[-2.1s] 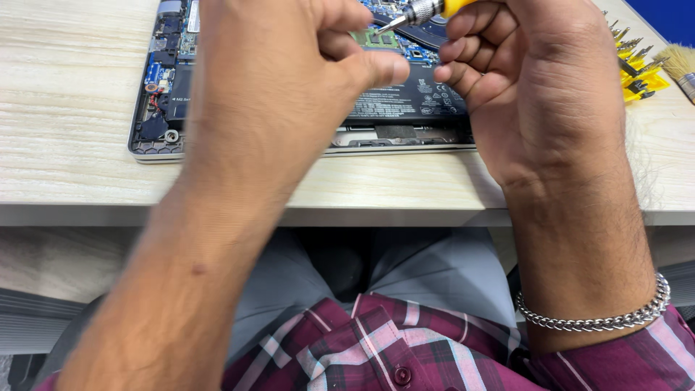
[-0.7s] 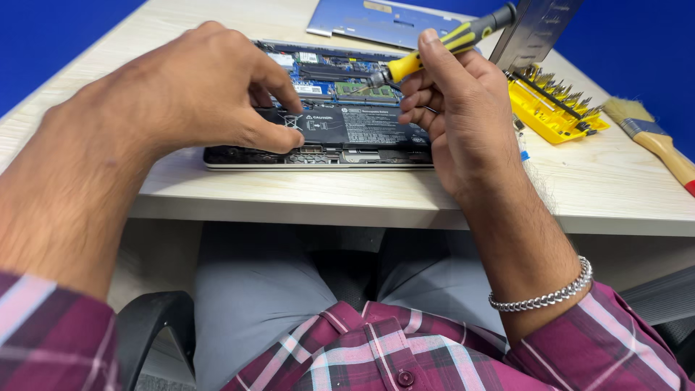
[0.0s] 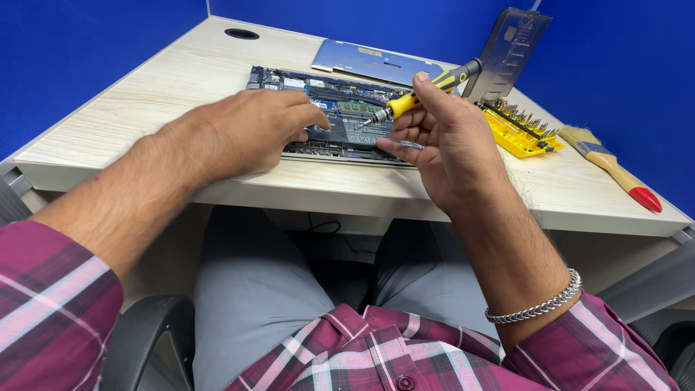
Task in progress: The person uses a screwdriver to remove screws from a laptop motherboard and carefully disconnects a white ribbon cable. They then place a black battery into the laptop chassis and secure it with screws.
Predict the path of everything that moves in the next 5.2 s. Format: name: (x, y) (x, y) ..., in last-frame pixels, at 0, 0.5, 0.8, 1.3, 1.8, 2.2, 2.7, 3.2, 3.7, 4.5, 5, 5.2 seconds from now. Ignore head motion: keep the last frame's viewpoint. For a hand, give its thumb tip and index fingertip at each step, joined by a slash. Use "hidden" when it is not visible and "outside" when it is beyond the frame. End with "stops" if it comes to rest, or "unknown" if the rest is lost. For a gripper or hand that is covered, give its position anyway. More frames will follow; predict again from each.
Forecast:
yellow and black screwdriver: (426, 92) (447, 90) (452, 101) (457, 100) (459, 101) (461, 102) (463, 100) (451, 107) stops
black laptop battery: (339, 129) (355, 132) (368, 133) (376, 130) (374, 132) (375, 132) (373, 130) (376, 130) (373, 129) (368, 119) (359, 127) (352, 126)
left hand: (288, 135)/(323, 124) (354, 153)/(352, 116) (362, 156)/(360, 126) (366, 145)/(356, 124) (363, 148)/(348, 131) (365, 148)/(345, 131) (365, 144)/(345, 129) (370, 145)/(353, 120) (374, 148)/(356, 120) (376, 135)/(357, 106) (345, 132)/(341, 98) (286, 151)/(279, 99)
right hand: (423, 76)/(403, 104) (457, 72)/(435, 97) (457, 84)/(441, 109) (464, 84)/(446, 107) (469, 85)/(448, 108) (470, 85)/(453, 107) (474, 83)/(455, 105) (456, 89)/(446, 114) (445, 96)/(438, 116) (447, 95)/(436, 114) (447, 94)/(437, 113) (450, 93)/(443, 114)

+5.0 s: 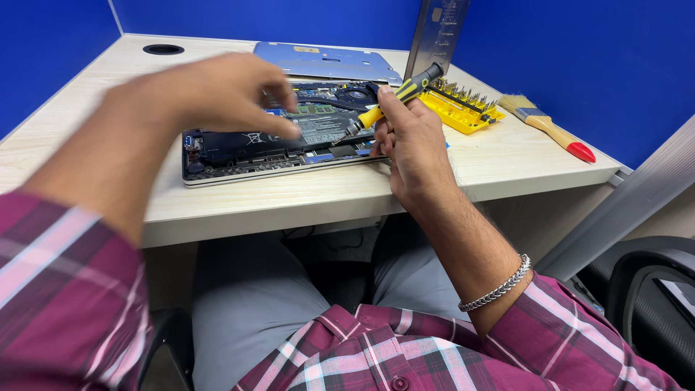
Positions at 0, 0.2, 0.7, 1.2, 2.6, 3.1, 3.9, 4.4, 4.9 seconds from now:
yellow and black screwdriver: (389, 105) (391, 105) (387, 105) (373, 90) (228, 59) (216, 65) (199, 69) stops
black laptop battery: (306, 133) (300, 133) (296, 135) (296, 128) (338, 85) (332, 83) (330, 82) (325, 82) (336, 86)
left hand: (293, 140)/(286, 107) (237, 167)/(223, 115) (230, 160)/(221, 126) (224, 131)/(227, 105) (209, 96)/(203, 73) (206, 100)/(202, 75) (200, 101)/(198, 77) (199, 105)/(201, 82) (204, 107)/(204, 83)
right hand: (386, 90)/(381, 109) (388, 88)/(387, 110) (385, 90)/(385, 110) (381, 73)/(364, 101) (215, 65)/outside (207, 72)/outside (176, 23)/outside (170, 35)/outside (175, 18)/outside

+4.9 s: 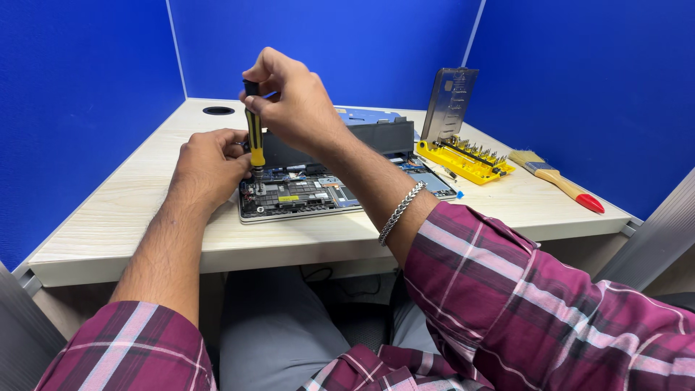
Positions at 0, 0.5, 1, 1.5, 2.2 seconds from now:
right hand: (239, 96)/(248, 79) (242, 102)/(269, 87) (234, 86)/(256, 78) stops

